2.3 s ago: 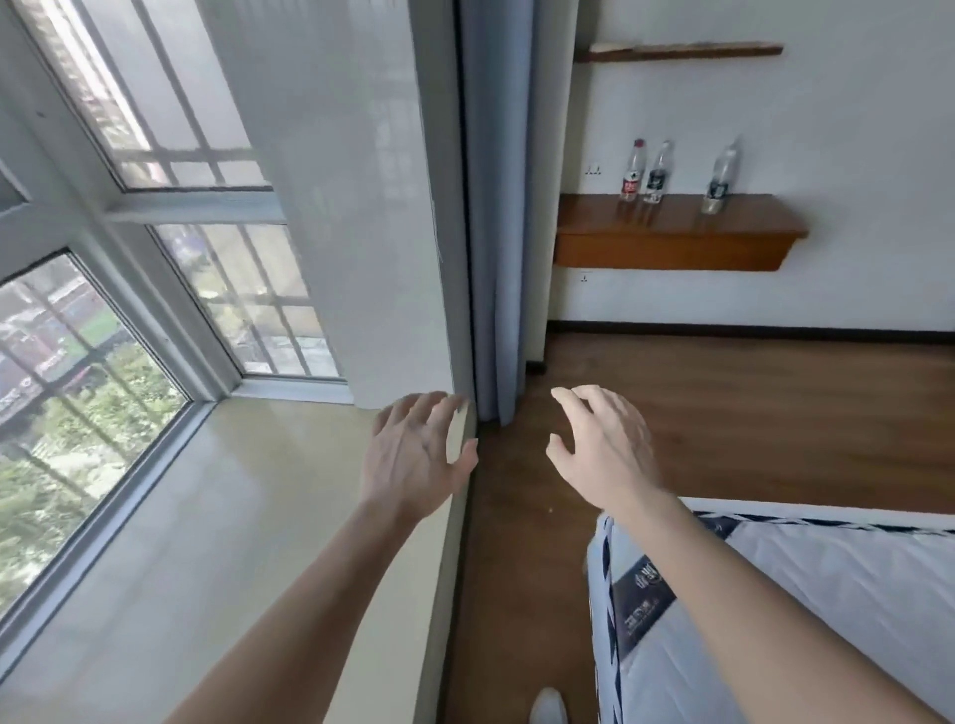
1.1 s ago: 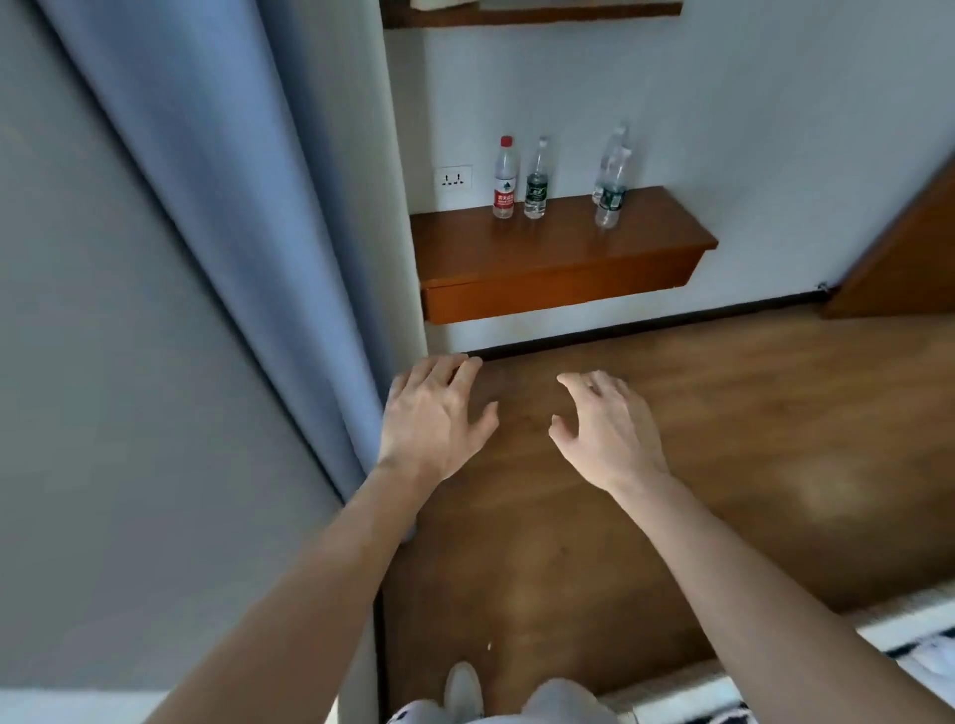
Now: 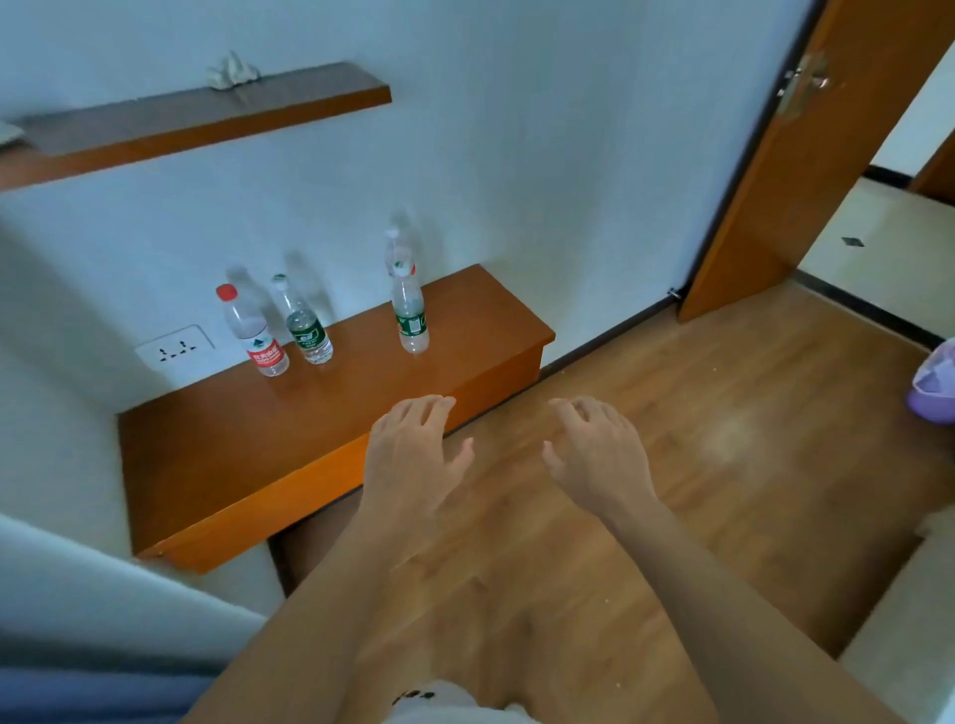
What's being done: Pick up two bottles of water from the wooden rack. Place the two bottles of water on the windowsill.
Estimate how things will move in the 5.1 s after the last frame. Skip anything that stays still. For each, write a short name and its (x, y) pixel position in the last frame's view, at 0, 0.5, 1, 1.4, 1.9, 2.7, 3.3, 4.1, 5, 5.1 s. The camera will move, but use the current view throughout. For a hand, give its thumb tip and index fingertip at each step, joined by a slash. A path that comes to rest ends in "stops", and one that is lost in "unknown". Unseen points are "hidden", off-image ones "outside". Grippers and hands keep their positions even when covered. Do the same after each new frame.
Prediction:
green-label water bottle: (409, 312) (409, 312) (409, 312) (409, 312) (404, 311) (392, 264) (377, 290) (432, 619) hidden hidden
white-cap bottle with red label: (398, 257) (398, 257) (398, 257) (398, 257) (398, 261) (416, 215) (398, 224) (347, 471) outside hidden
left hand: (465, 438)/(447, 403) (431, 338)/(405, 318) (423, 311)/(380, 301) (428, 289)/(376, 296) (426, 289)/(393, 294) (411, 238)/(381, 241) (395, 246)/(354, 267) (414, 541)/(416, 599) unknown
right hand: (537, 442)/(548, 401) (514, 317)/(520, 291) (469, 271)/(466, 256) (429, 269)/(427, 252) (398, 283)/(390, 262) (406, 238)/(406, 208) (396, 244)/(379, 225) (390, 510)/(319, 489) outside unknown

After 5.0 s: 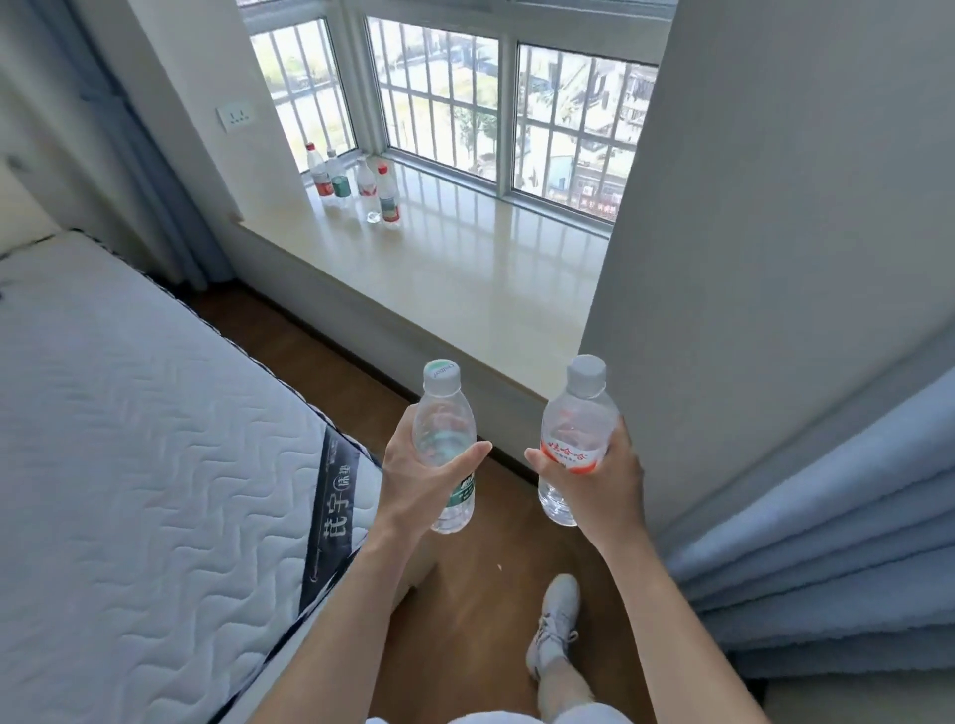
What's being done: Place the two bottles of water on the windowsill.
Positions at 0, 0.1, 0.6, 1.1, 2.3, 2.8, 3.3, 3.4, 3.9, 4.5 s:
green-label water bottle: (445, 443) (434, 406) (415, 262) (348, 241) (185, 141) (206, 104) (252, 111) (260, 119) (285, 159) (291, 173)
white-cap bottle with red label: (576, 437) (555, 395) (493, 235) (407, 211) (228, 121) (237, 92) (283, 113) (291, 123) (312, 164) (315, 187)
left hand: (493, 444)/(455, 411) (478, 406)/(443, 379) (447, 256)/(414, 238) (373, 235)/(344, 226) (208, 146)/(186, 135) (226, 108)/(212, 108) (267, 126)/(260, 117) (272, 133)/(268, 128) (291, 174)/(295, 168) (297, 188)/(302, 182)
right hand: (525, 454)/(580, 410) (510, 414)/(557, 372) (468, 263)/(490, 234) (391, 239)/(405, 215) (220, 142)/(231, 130) (234, 117)/(240, 101) (276, 134)/(289, 123) (282, 141)/(298, 135) (302, 178)/(318, 174) (307, 194)/(325, 200)

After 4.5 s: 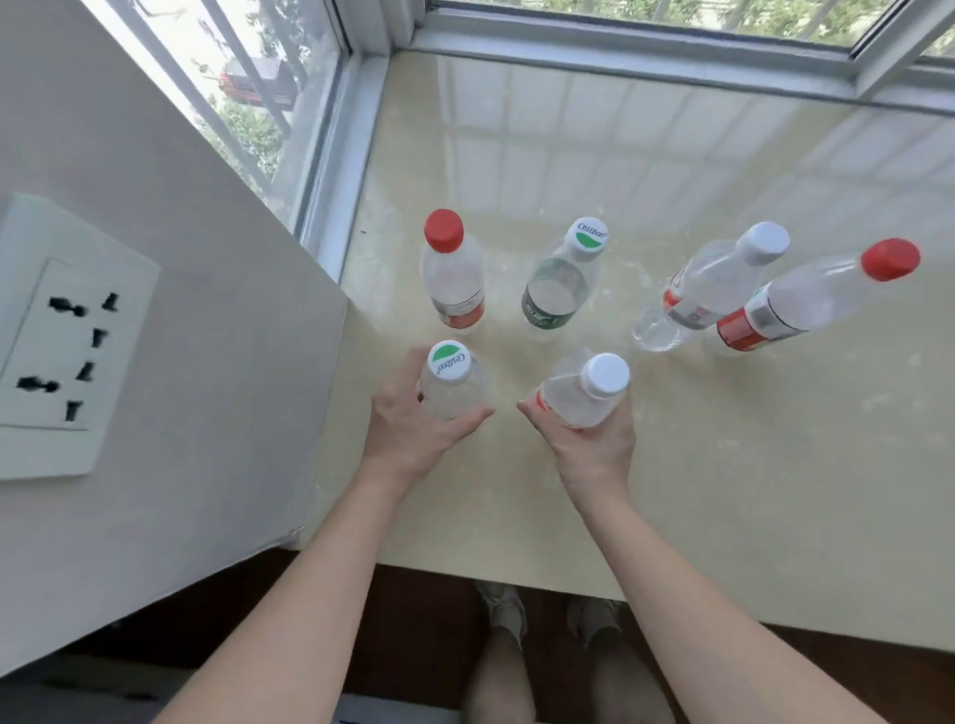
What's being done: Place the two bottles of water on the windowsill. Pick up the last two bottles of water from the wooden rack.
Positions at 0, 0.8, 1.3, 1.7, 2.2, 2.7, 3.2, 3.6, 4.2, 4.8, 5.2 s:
white-cap bottle with red label: (579, 394) (557, 379) (558, 391) (558, 391) (558, 391) (558, 391) hidden hidden hidden hidden hidden
left hand: (493, 413)/(453, 356) (481, 402)/(445, 349) (433, 446)/(391, 344) (385, 412)/(343, 307) unknown
right hand: (519, 404)/(574, 384) (502, 396)/(563, 371) (579, 458)/(602, 379) (713, 337)/(737, 268) unknown

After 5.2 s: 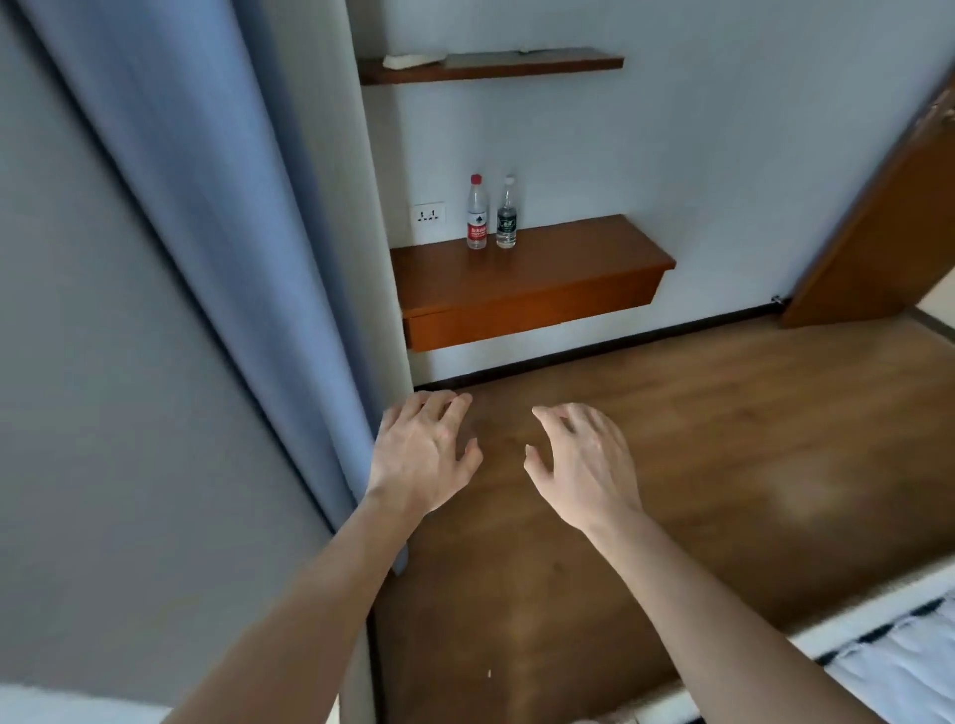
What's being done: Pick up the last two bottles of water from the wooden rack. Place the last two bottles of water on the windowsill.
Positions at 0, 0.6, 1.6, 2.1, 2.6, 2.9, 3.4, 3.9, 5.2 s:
red-cap water bottle: (477, 213) (477, 213) (477, 213) (477, 213) (477, 213) (476, 213) (482, 199) (463, 182) (527, 300)
green-label water bottle: (507, 215) (507, 215) (507, 215) (507, 215) (507, 215) (507, 217) (511, 189) (503, 168) (487, 285)
left hand: (472, 440)/(461, 403) (555, 301)/(547, 279) (509, 208)/(496, 197) (483, 209)/(466, 204) (491, 219)/(462, 205) (492, 219)/(470, 210) (498, 203)/(480, 195) (479, 184)/(456, 177) (516, 289)/(520, 298)
right hand: (533, 452)/(542, 418) (584, 315)/(597, 295) (539, 204)/(542, 194) (518, 204)/(526, 195) (497, 220)/(511, 208) (494, 223)/(507, 214) (499, 196)/(510, 184) (490, 174)/(499, 162) (512, 301)/(484, 287)

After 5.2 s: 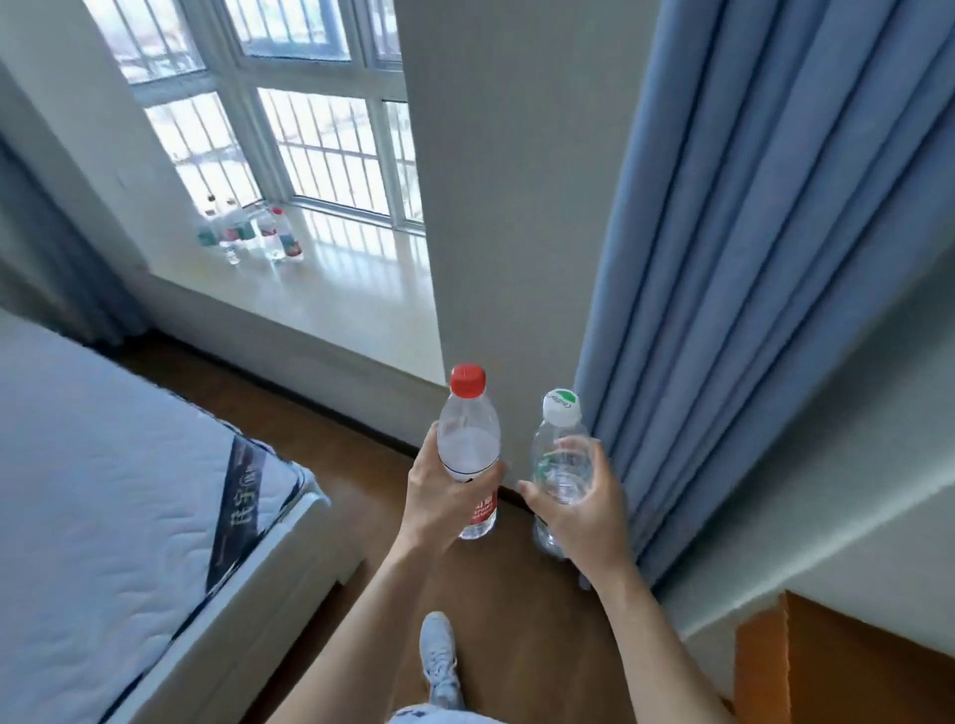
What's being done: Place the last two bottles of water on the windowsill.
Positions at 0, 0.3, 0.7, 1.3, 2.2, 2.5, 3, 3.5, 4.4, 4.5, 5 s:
red-cap water bottle: (470, 449) (346, 408) (260, 325) (216, 273) (128, 229) (60, 219) (45, 199) (114, 173) (205, 188) (211, 193) (242, 226)
green-label water bottle: (561, 470) (431, 417) (326, 324) (276, 267) (179, 216) (114, 204) (98, 184) (159, 170) (228, 195) (234, 201) (266, 231)
left hand: (509, 470)/(475, 437) (385, 414)/(348, 393) (297, 333)/(263, 316) (249, 280)/(211, 269) (157, 238)/(125, 229) (93, 228)/(59, 220) (79, 212)/(46, 199) (139, 190)/(121, 177) (216, 207)/(218, 200) (222, 211)/(225, 206) (250, 243)/(251, 240)
right hand: (519, 492)/(555, 457) (402, 444)/(432, 409) (311, 354)/(329, 323) (262, 292)/(280, 272) (173, 240)/(176, 223) (110, 228)/(112, 209) (89, 201)/(106, 192) (154, 188)/(168, 178) (224, 213)/(238, 206) (229, 218)/(244, 212) (262, 243)/(278, 241)

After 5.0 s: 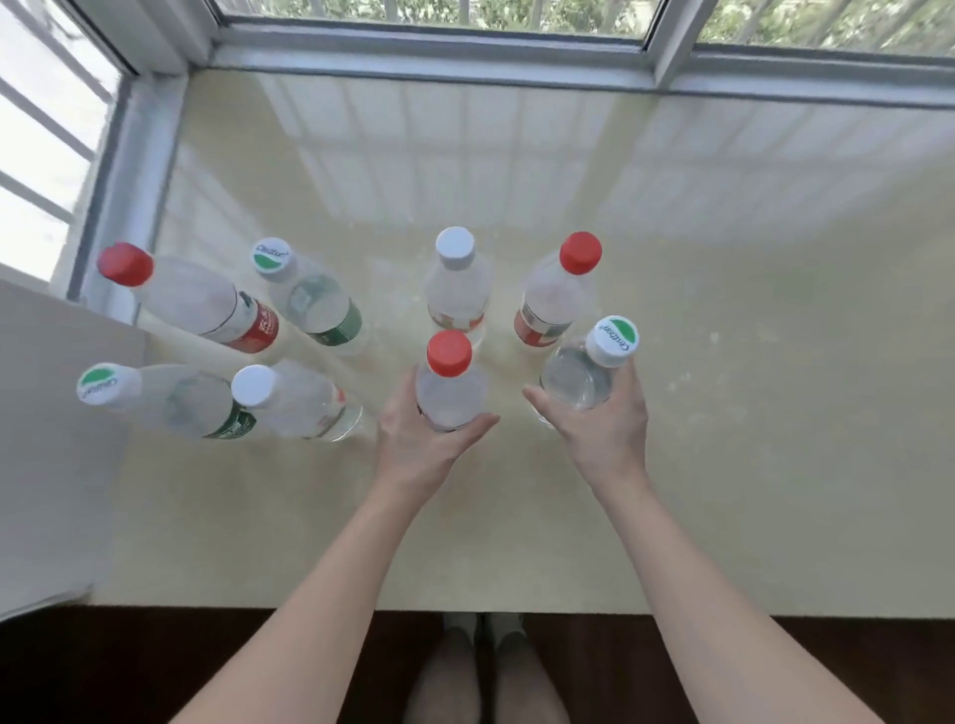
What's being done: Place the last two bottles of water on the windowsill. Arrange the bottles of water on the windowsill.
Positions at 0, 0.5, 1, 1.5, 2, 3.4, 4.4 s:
green-label water bottle: (179, 402) (179, 402) (179, 402) (179, 402) (179, 402) (185, 395) (208, 393)
white-cap bottle with red label: (298, 402) (298, 402) (298, 402) (298, 402) (298, 402) (322, 391) (343, 398)
green-label water bottle: (583, 370) (561, 384) (570, 398) (569, 394) (559, 393) stops
left hand: (499, 421)/(456, 387) (498, 421)/(460, 368) (492, 425)/(460, 379) (488, 429)/(455, 380) (476, 463)/(426, 401) (222, 432)/(175, 381) (233, 435)/(207, 381)
right hand: (527, 393)/(575, 357) (513, 407)/(558, 367) (525, 421)/(567, 387) (519, 416)/(565, 381) (523, 452)/(586, 395) (265, 435)/(320, 368) (281, 440)/(330, 399)

